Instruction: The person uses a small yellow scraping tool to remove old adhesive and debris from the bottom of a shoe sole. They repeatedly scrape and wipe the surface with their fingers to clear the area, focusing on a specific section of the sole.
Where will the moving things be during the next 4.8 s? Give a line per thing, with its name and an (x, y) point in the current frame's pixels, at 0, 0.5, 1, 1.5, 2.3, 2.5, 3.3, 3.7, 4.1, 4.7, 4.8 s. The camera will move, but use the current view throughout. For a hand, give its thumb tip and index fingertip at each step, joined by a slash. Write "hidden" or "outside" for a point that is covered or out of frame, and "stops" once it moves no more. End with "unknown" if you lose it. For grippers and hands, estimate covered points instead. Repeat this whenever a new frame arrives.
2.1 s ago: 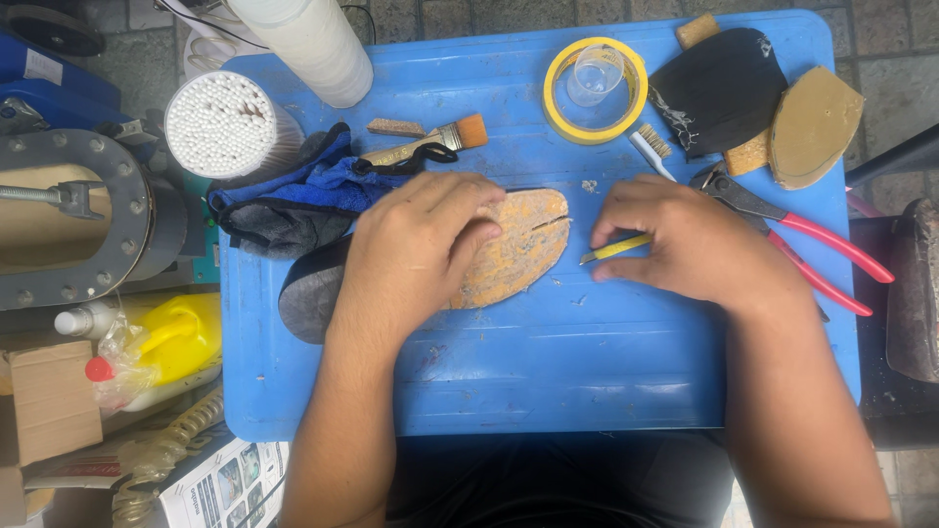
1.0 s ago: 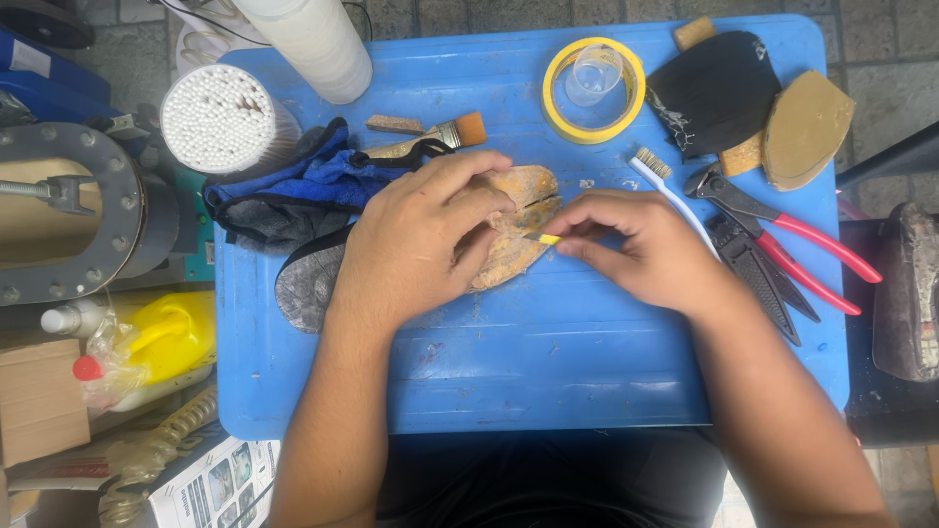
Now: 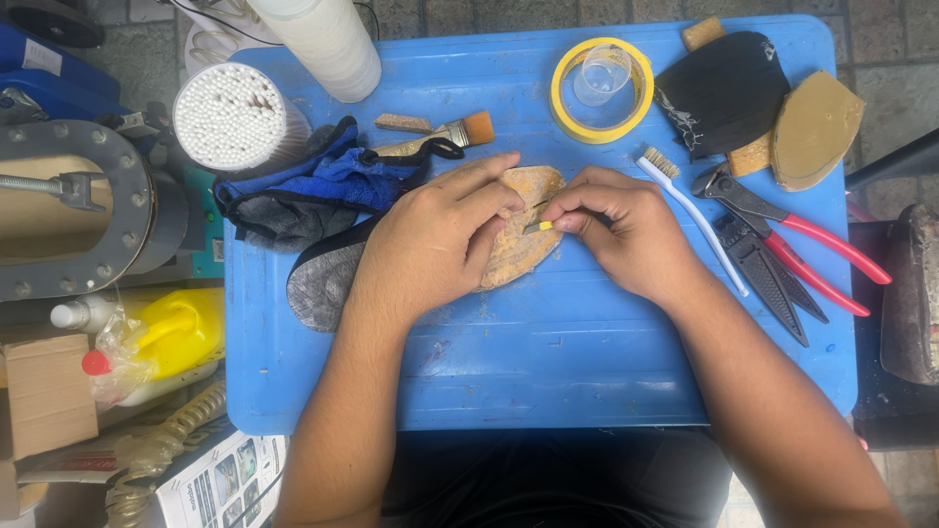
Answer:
shoe with worn tan sole and black heel: (427, 249) (429, 248) (432, 249) (428, 254) (465, 254) (437, 237) (429, 241) (435, 247) stops
small yellow scraping blade: (555, 224) (555, 232) (607, 226) (600, 254) (605, 274) stops
left hand: (502, 223)/(512, 205) (498, 223)/(516, 208) (531, 268)/(518, 251) (533, 255)/(520, 231) (552, 278)/(549, 252) (526, 263)/(526, 244) (533, 260)/(524, 238) (534, 256)/(529, 231) (531, 267)/(536, 232) (558, 273)/(557, 260) (550, 242)/(545, 234)
right hand: (556, 223)/(546, 216) (556, 232)/(541, 225) (603, 226)/(598, 220) (548, 263)/(566, 222) unknown

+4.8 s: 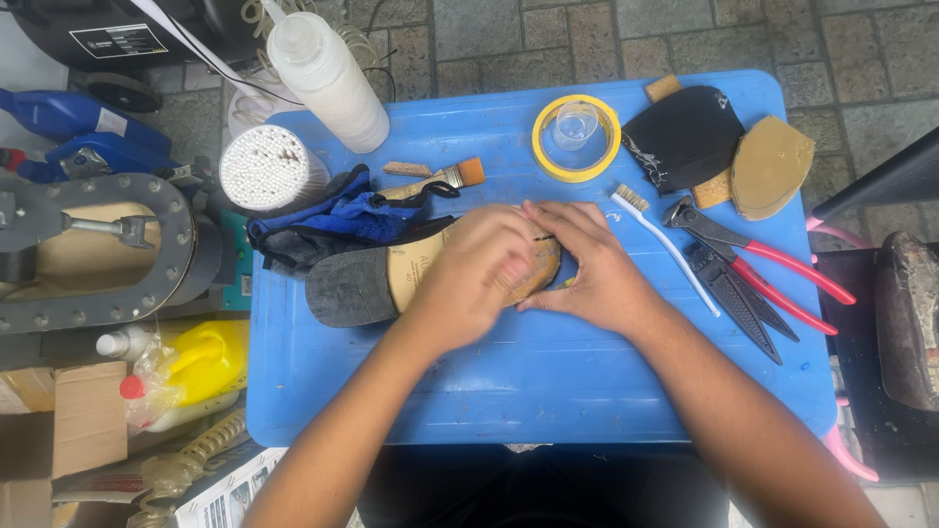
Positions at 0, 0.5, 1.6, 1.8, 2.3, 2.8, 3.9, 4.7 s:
small yellow scraping blade: (569, 282) (569, 282) (569, 282) (569, 282) (569, 282) (571, 283) (522, 264) (560, 226)
left hand: (525, 259)/(520, 252) (460, 269)/(479, 255) (524, 275)/(524, 264) (539, 279)/(540, 268) (507, 229)/(506, 180) (497, 233)/(478, 216) (490, 211)/(462, 209) (491, 207)/(464, 203)
right hand: (523, 309)/(524, 206) (523, 315)/(520, 204) (532, 298)/(523, 212) (532, 294)/(523, 214) (537, 304)/(538, 201) (574, 301)/(570, 279) (516, 272)/(528, 266) (553, 231)/(561, 224)

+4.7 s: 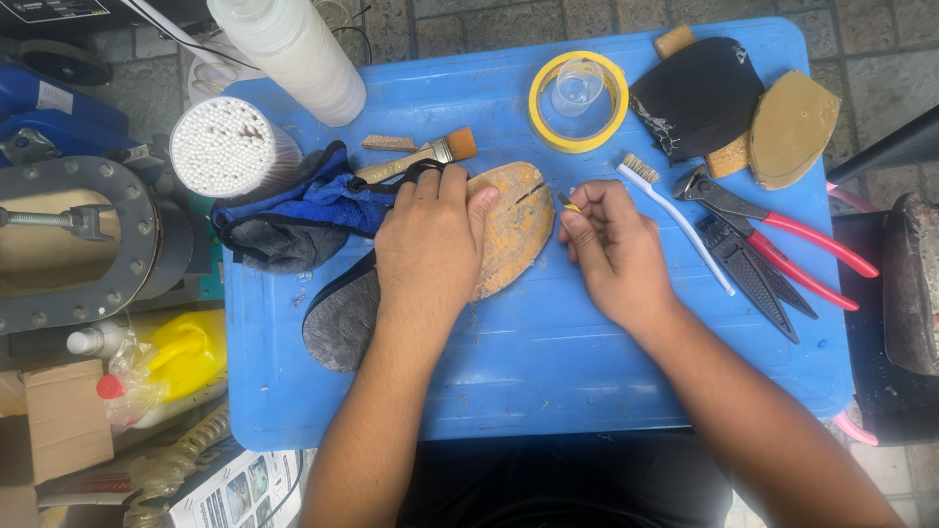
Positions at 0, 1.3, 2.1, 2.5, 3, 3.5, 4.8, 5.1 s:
small yellow scraping blade: (574, 211) (580, 284) stops
left hand: (495, 191)/(463, 186) (504, 206)/(467, 192) (515, 295)/(515, 285) (529, 287)/(521, 271) (528, 276)/(510, 266) (535, 287)/(524, 264) (514, 246)/(504, 240) (498, 250)/(494, 247)
right hand: (564, 217)/(572, 208) (559, 217)/(568, 208) (533, 235)/(517, 199) stops

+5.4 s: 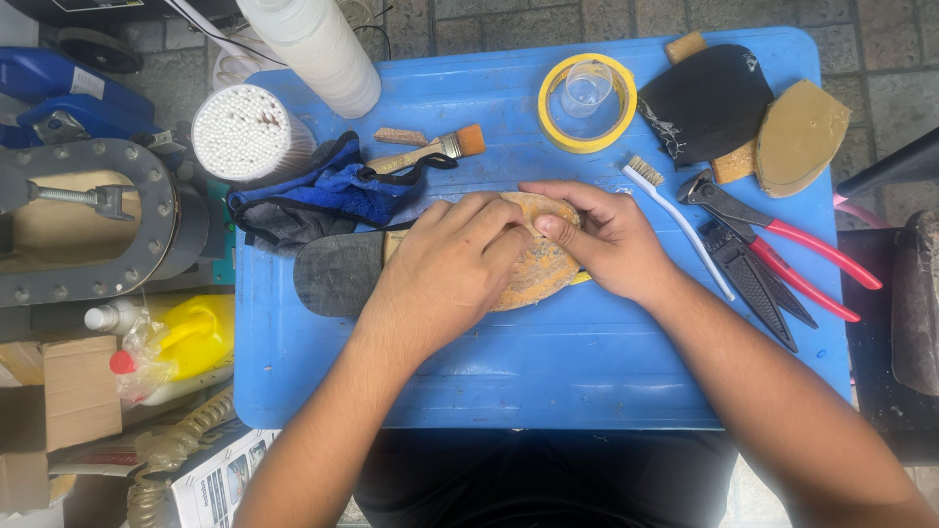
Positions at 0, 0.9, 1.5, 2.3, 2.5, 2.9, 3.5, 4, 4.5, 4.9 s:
small yellow scraping blade: (581, 277) (589, 292) (579, 240) (555, 237) (554, 233) (564, 241) (553, 242) (564, 227) (564, 240) (554, 244)
left hand: (512, 265)/(526, 238) (506, 214)/(521, 195) (498, 201)/(500, 186) (497, 199)/(499, 183) (496, 199)/(499, 184) (497, 202)/(501, 185) (496, 200)/(498, 183) (497, 203)/(502, 186) stops
right hand: (541, 226)/(528, 191) (596, 308)/(591, 288) (573, 262)/(588, 248) (554, 249)/(533, 229) (554, 240)/(536, 219) (552, 259)/(541, 233) (546, 249)/(533, 232) (555, 236)/(546, 216) (555, 253)/(556, 236) (544, 255)/(546, 235)

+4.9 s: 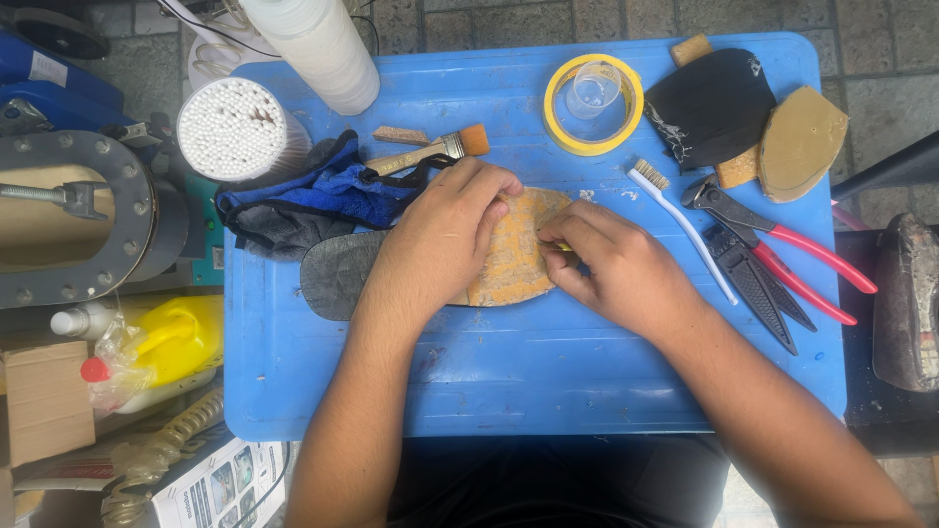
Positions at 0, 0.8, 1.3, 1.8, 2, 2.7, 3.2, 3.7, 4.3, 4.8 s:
small yellow scraping blade: (562, 246) (594, 209) (597, 214) (599, 211) stops
left hand: (508, 206)/(510, 189) (521, 227)/(521, 210) (564, 239)/(554, 234) (560, 241)/(551, 216) (562, 231)/(554, 209) (584, 246)/(576, 215) (581, 250)/(576, 214) (567, 242)/(567, 210) (575, 250)/(566, 239) (558, 217)/(533, 209)
right hand: (548, 257)/(551, 237) (566, 223)/(570, 205) (567, 222)/(556, 192) (562, 220)/(557, 191) (560, 220)/(557, 192) (573, 219)/(566, 190) (573, 219)/(571, 193) (570, 222)/(573, 194) (559, 220)/(569, 193) (553, 222)/(569, 200)

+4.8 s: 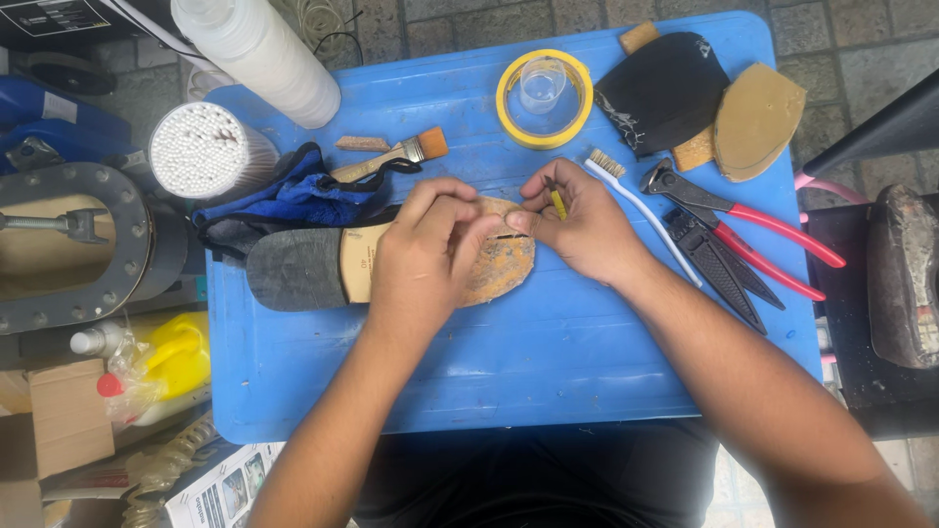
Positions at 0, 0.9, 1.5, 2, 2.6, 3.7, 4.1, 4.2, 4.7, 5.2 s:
shoe with worn tan sole and black heel: (392, 260) (381, 273) (389, 280) (378, 274) (379, 279) (389, 285) stops
small yellow scraping blade: (558, 201) (531, 240) (543, 233) (543, 242) (529, 234) (581, 165) (541, 234) (540, 232) (528, 226) hidden
left hand: (496, 216)/(473, 211) (436, 198)/(403, 191) (442, 212)/(412, 208) (497, 285)/(448, 180) (484, 277)/(456, 190) (495, 291)/(467, 209) (493, 281)/(462, 200) (493, 280)/(461, 201) (491, 277)/(462, 206) (491, 279)/(456, 201)
right hand: (511, 221)/(525, 199) (512, 240)/(518, 210) (524, 238)/(522, 220) (524, 244)/(520, 225) (516, 243)/(512, 213) (557, 195)/(556, 177) (524, 243)/(522, 215) (521, 241)/(521, 217) (521, 227)/(515, 220) (537, 208)/(538, 202)

